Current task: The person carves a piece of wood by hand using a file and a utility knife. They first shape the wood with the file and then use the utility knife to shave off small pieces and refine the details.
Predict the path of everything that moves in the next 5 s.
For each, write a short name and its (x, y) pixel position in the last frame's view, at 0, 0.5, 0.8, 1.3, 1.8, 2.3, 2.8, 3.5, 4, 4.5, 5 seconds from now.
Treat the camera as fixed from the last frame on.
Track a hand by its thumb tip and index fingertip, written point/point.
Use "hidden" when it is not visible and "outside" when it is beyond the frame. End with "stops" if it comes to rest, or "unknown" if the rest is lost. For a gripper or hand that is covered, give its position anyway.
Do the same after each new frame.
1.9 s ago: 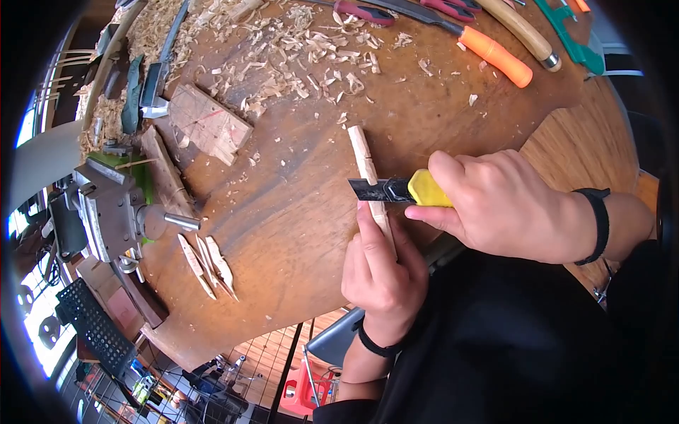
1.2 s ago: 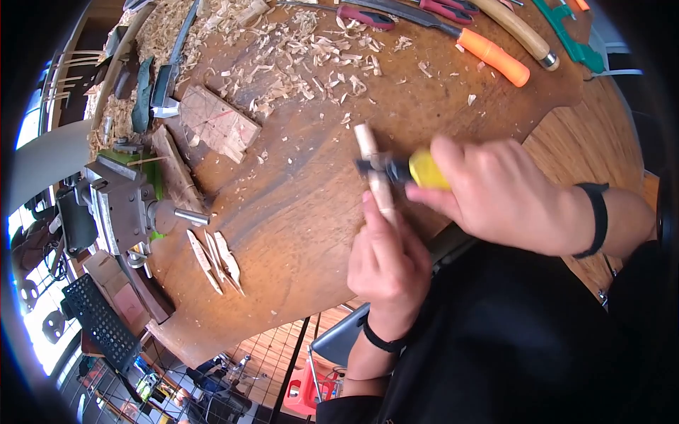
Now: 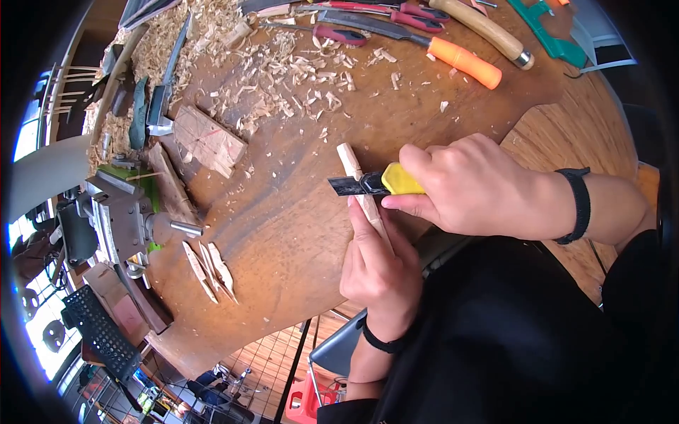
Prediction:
carved wooden stick: (366, 201) (380, 203) (372, 207) (368, 212) (363, 207) (348, 214) (346, 213) (358, 206) (358, 192) (357, 196) (355, 199)
yellow utility knife: (400, 179) (393, 136) (414, 181) (384, 141) (399, 180) (400, 198) (385, 203) (403, 189) (396, 167) (409, 160) (411, 163)
left hand: (379, 211)/(351, 195) (389, 213)/(359, 196) (385, 214)/(358, 199) (387, 220)/(362, 199) (375, 214)/(364, 202) (357, 215)/(360, 206) (350, 219)/(359, 211) (375, 211)/(354, 198) (375, 206)/(344, 200) (374, 209)/(341, 201) (375, 207)/(331, 200)
right hand: (394, 203)/(429, 175) (388, 158)/(422, 137) (405, 202)/(446, 174) (374, 163)/(414, 144) (390, 207)/(430, 179) (390, 218)/(428, 189) (376, 217)/(416, 190) (387, 212)/(421, 180) (380, 197)/(414, 169) (388, 180)/(423, 158) (394, 190)/(424, 158)

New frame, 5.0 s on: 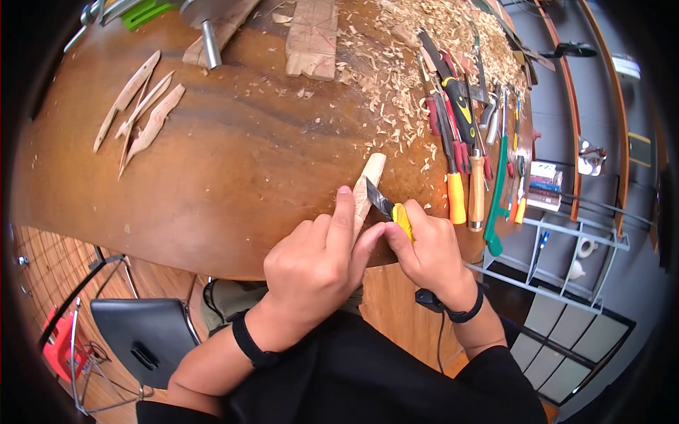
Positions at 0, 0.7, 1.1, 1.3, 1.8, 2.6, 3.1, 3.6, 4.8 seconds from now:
yellow utility knife: (401, 218) (389, 225) (382, 220) (381, 216) (395, 211) (394, 204) (399, 197) (393, 219) (401, 202)
right hand: (379, 224)/(403, 223) (375, 242)/(403, 233) (369, 232)/(396, 233) (367, 227)/(394, 233) (376, 223)/(401, 230) (371, 208)/(400, 217) (382, 200)/(404, 213) (378, 224)/(402, 230) (389, 205)/(408, 215)

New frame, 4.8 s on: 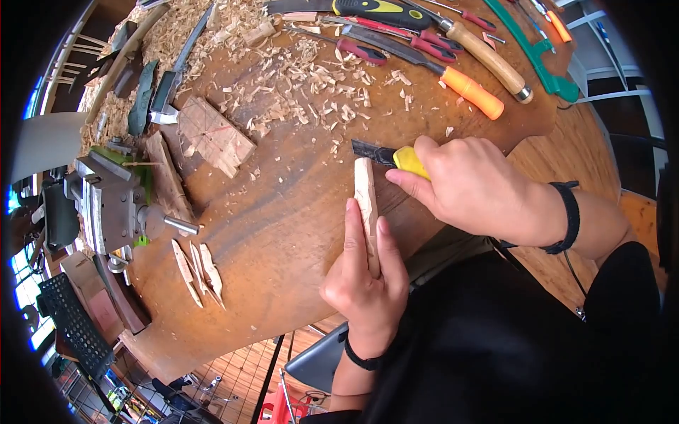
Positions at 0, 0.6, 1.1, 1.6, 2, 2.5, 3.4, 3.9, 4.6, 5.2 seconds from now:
carved wooden stick: (368, 217) (367, 216) (361, 214) (360, 213) (355, 217) (349, 213) (360, 213) (360, 213) (280, 237) (291, 221)
yellow utility knife: (410, 161) (407, 177) (402, 177) (378, 154) (402, 196) (381, 188) (412, 194) (394, 182) (417, 166) (411, 152)
left hand: (381, 223)/(344, 195) (379, 222)/(346, 199) (373, 221)/(346, 201) (373, 219)/(349, 202) (359, 217)/(347, 205) (361, 218)/(344, 200) (365, 221)/(337, 198) (365, 219)/(338, 196) (278, 266)/(293, 224) (305, 250)/(300, 208)
right hand: (397, 179)/(431, 162) (391, 199)/(430, 183) (387, 194)/(425, 182) (365, 175)/(406, 170) (388, 218)/(425, 204) (370, 209)/(410, 191) (394, 212)/(432, 200) (382, 202)/(420, 191) (392, 180)/(424, 178) (402, 172)/(424, 181)

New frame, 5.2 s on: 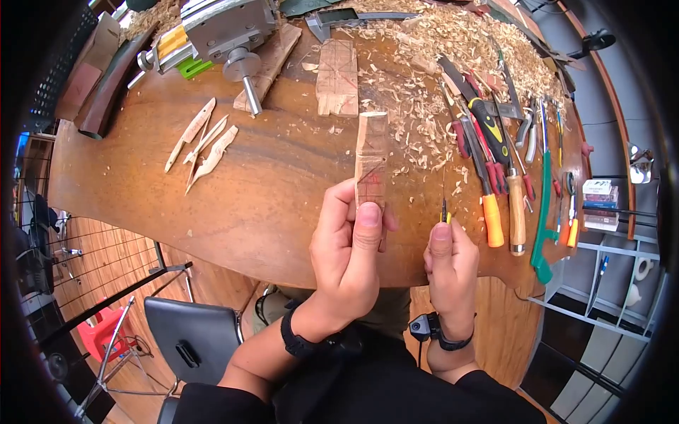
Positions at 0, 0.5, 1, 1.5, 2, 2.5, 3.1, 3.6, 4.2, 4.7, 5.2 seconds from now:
carved wooden stick: (370, 180) (365, 230) (372, 232) (372, 235) (375, 235) (376, 233) stops
yellow utility knife: (446, 218) (420, 246) (412, 248) (412, 253) (410, 247) (408, 242) (425, 249) (410, 235) stops
left hand: (369, 205)/(376, 180) (372, 243)/(357, 209) (373, 244)/(366, 206) (373, 251)/(363, 210) (373, 248)/(367, 209) (375, 248)/(373, 208) (376, 246)/(372, 208) (373, 246)/(370, 210) (377, 245)/(371, 212) (376, 243)/(369, 210) (376, 242)/(367, 205)
right hand: (437, 223)/(430, 244) (407, 250)/(426, 254) (400, 255)/(427, 259) (397, 267)/(429, 261) (394, 255)/(426, 258) (393, 248)/(424, 257) (407, 251)/(436, 261) (395, 239)/(422, 252) (400, 238)/(423, 252) (395, 238)/(419, 254) (395, 235)/(419, 254)

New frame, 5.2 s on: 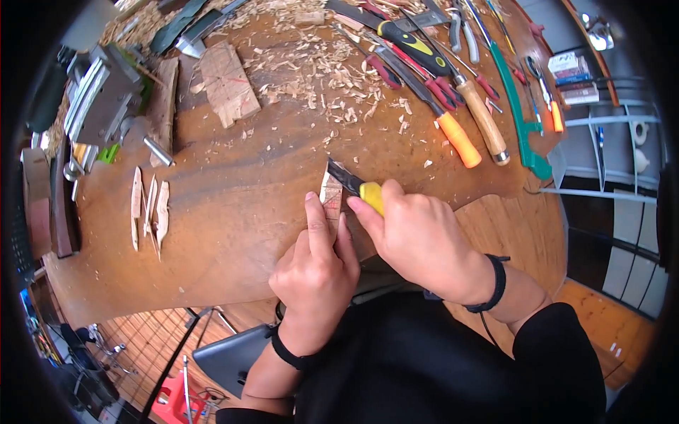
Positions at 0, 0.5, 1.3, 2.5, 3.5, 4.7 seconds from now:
carved wooden stick: (331, 207) (309, 217) (372, 220) (333, 220) (335, 219) (327, 225)
yellow utility knife: (372, 197) (386, 162) (465, 178) (396, 208) (374, 231) (381, 236)
left hand: (338, 219)/(308, 190) (330, 228)/(296, 206) (390, 246)/(370, 196) (339, 229)/(322, 207) (339, 318)/(359, 281) (287, 324)/(334, 288)
right hand: (351, 205)/(389, 211) (371, 172)/(387, 197) (406, 203)/(384, 155) (381, 221)/(398, 207) (361, 242)/(390, 241) (357, 246)/(396, 249)

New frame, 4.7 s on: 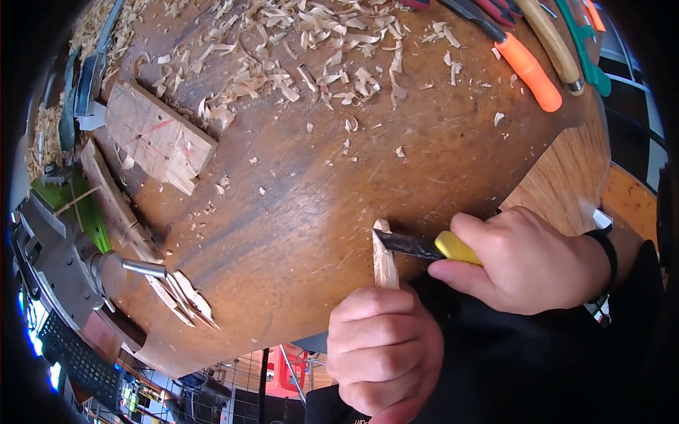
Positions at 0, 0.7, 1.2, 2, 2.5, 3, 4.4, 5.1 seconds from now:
carved wooden stick: (386, 276) (389, 277) (391, 280) (407, 280) (401, 276) (393, 280) (378, 283) (386, 284)
yellow utility knife: (454, 247) (460, 246) (456, 242) (460, 243) (446, 229) (441, 248) (430, 264) (436, 262)
left hand: outside/(414, 362) outside/(413, 361) (429, 417)/(430, 354) (470, 403)/(441, 349) (477, 388)/(445, 351) outside/(421, 360) (332, 418)/(385, 369) (340, 418)/(389, 367)
right hand: (429, 278)/(474, 254) (439, 277)/(482, 256) (438, 272)/(476, 251) (446, 273)/(483, 250) (434, 260)/(471, 241) (424, 275)/(465, 256) (410, 289)/(456, 276) (415, 282)/(453, 275)

